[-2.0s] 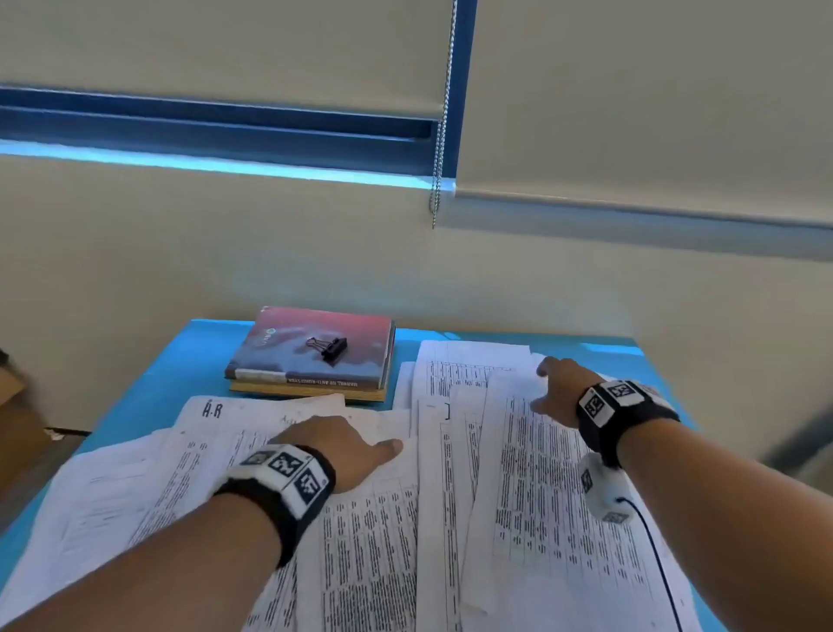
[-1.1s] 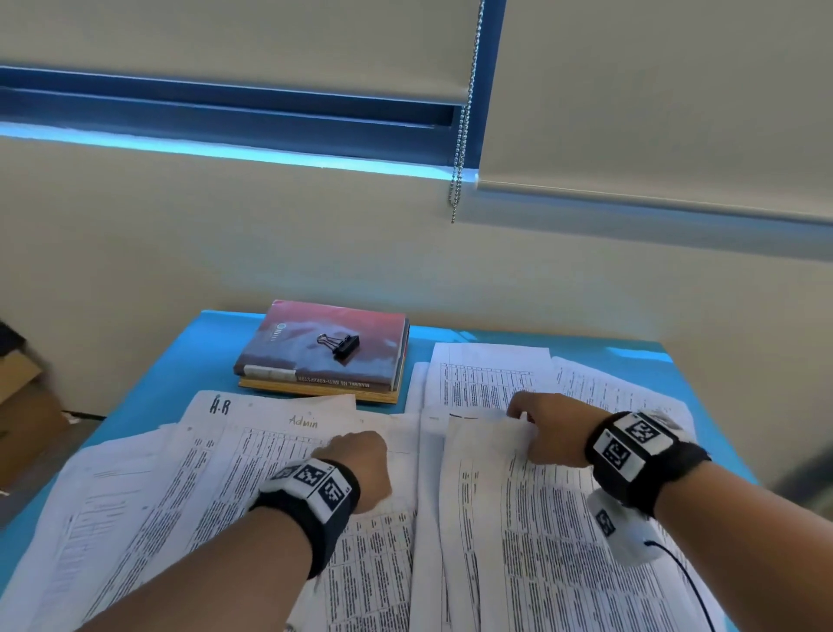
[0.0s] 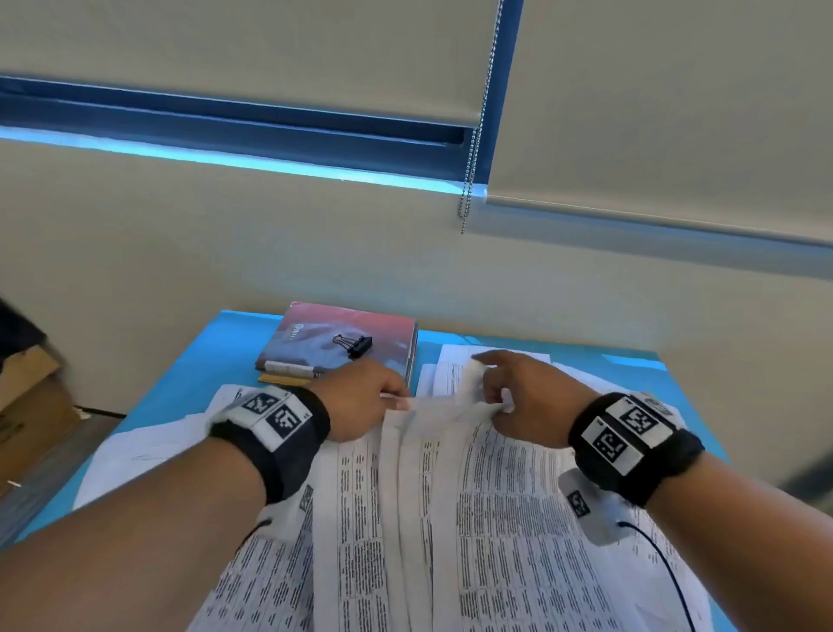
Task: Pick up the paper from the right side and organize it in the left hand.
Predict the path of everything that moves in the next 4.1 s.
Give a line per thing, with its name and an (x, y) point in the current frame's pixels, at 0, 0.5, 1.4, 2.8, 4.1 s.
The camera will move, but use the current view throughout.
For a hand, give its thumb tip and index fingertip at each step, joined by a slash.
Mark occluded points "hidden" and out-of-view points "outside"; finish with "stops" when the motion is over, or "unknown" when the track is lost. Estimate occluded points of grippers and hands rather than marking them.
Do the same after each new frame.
stack of printed sheets: (475, 528) (407, 480) (309, 445) (278, 426) (263, 374)
left hand: (400, 406)/(409, 410) (246, 440)/(263, 352) (253, 423)/(256, 396) (230, 430)/(211, 385) (187, 392)/(188, 365)
right hand: (500, 418)/(501, 413) (475, 344)/(475, 332) (280, 302)/(259, 240) (393, 263)/(411, 185) (365, 348)/(351, 328)

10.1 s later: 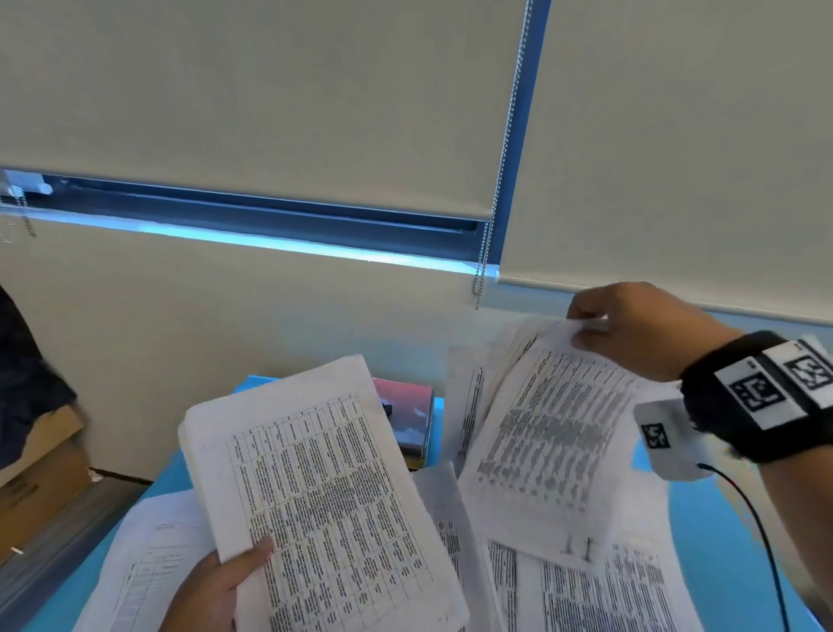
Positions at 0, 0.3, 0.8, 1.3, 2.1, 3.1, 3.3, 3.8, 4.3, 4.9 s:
stack of printed sheets: (323, 508) (301, 474) (320, 467) (332, 465) (352, 432) (343, 377) (342, 427) (358, 500) (362, 507) (370, 481)
printed sheets marked I.T: (553, 437) (577, 341) (488, 494) (443, 461) hidden hidden hidden hidden hidden hidden
left hand: (274, 539)/(272, 510) (248, 497)/(257, 482) (335, 463)/(345, 459) (362, 487)/(357, 459) (294, 486)/(286, 447) (221, 442)/(230, 419) (211, 456)/(218, 426) (243, 510)/(249, 502) (249, 534)/(256, 502) (234, 507)/(249, 465)
right hand: (575, 332)/(575, 335) (634, 263)/(642, 260) (475, 318)/(468, 314) (453, 321)/(457, 322) (439, 425)/(437, 396) (493, 404)/(489, 371) (489, 445)/(488, 411) (470, 471)/(469, 460) (477, 474)/(465, 426) (507, 471)/(497, 444)

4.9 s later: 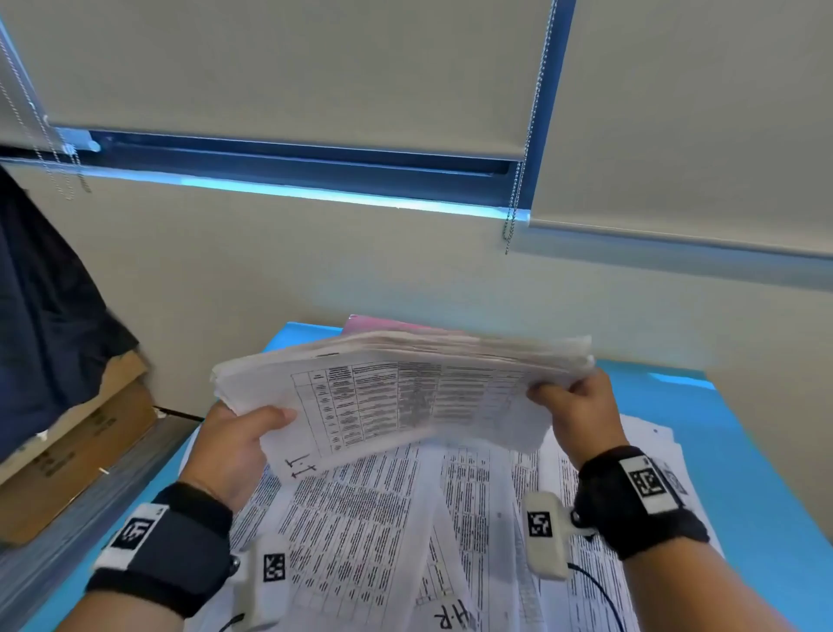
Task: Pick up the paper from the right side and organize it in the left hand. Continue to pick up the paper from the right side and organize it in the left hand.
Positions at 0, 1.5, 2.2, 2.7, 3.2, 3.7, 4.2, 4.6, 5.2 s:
stack of printed sheets: (404, 401) (322, 398) (333, 460) (334, 463) (340, 468) (339, 466) (338, 464) (337, 467) (344, 473)
printed sheets marked I.T: (644, 450) (644, 450) (601, 465) (605, 513) (576, 488) (586, 493) (619, 498) (624, 504) (636, 493)
left hand: (286, 420)/(296, 385) (289, 409)/(292, 401) (293, 464)/(297, 447) (295, 469)/(298, 445) (299, 468)/(300, 445) (300, 468)/(304, 447) (299, 469)/(301, 447) (301, 471)/(306, 449) (303, 473)/(308, 452)
right hand: (531, 396)/(522, 373) (579, 410)/(573, 392) (618, 412)/(607, 409) (592, 443)/(594, 440) (559, 437)/(576, 425) (553, 463)/(571, 438) (601, 446)/(618, 420) (608, 461)/(636, 438) (619, 411)/(625, 383)

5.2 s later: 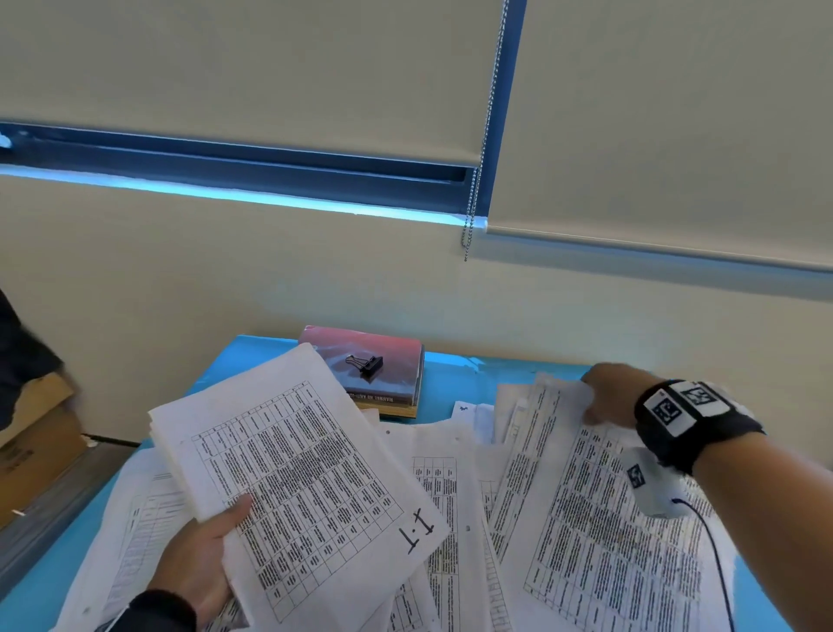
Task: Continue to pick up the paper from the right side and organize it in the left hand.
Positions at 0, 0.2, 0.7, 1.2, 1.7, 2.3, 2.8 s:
stack of printed sheets: (299, 498) (318, 488) (307, 424) (292, 437) (314, 419) (340, 391) (328, 420)
printed sheets marked I.T: (612, 515) (622, 459) (614, 257) (463, 447) (405, 415) hidden hidden
left hand: (252, 502)/(258, 478) (265, 490)/(271, 465) (256, 401)/(260, 393) (320, 404)/(336, 398) (315, 423)/(317, 403) (227, 439)/(255, 420) (254, 405)/(250, 392)
right hand: (579, 414)/(583, 386) (601, 344)/(596, 325) (622, 186)/(614, 144) (437, 303)/(424, 278) (409, 278)/(432, 227) (414, 349)/(417, 336) (408, 362)/(411, 331)

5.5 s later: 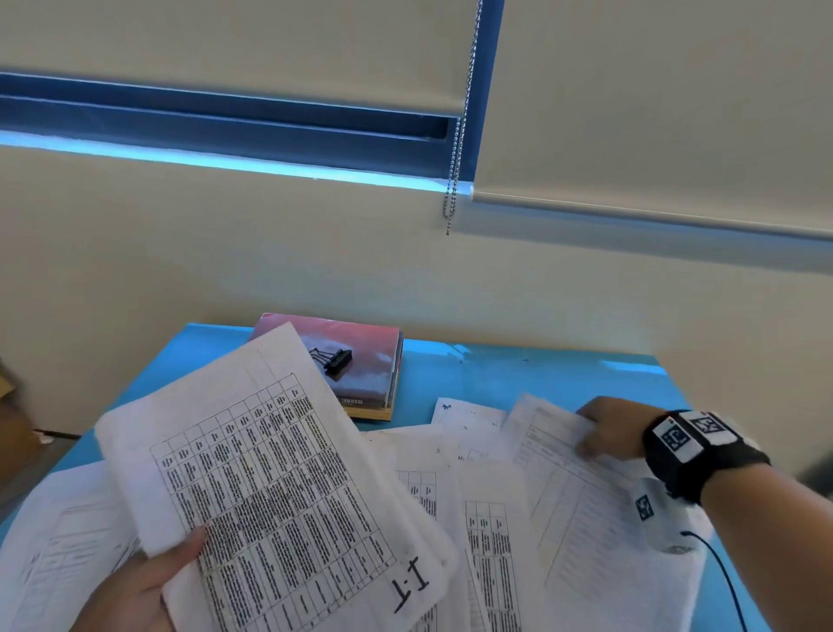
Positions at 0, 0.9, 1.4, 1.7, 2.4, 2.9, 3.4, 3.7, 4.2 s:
stack of printed sheets: hidden (283, 499) (284, 499) (283, 499) (287, 449) (254, 408) (243, 423) (274, 451) (346, 436)
sheets with blank table form: hidden (578, 536) (587, 531) (579, 522) (611, 383) hidden hidden hidden hidden

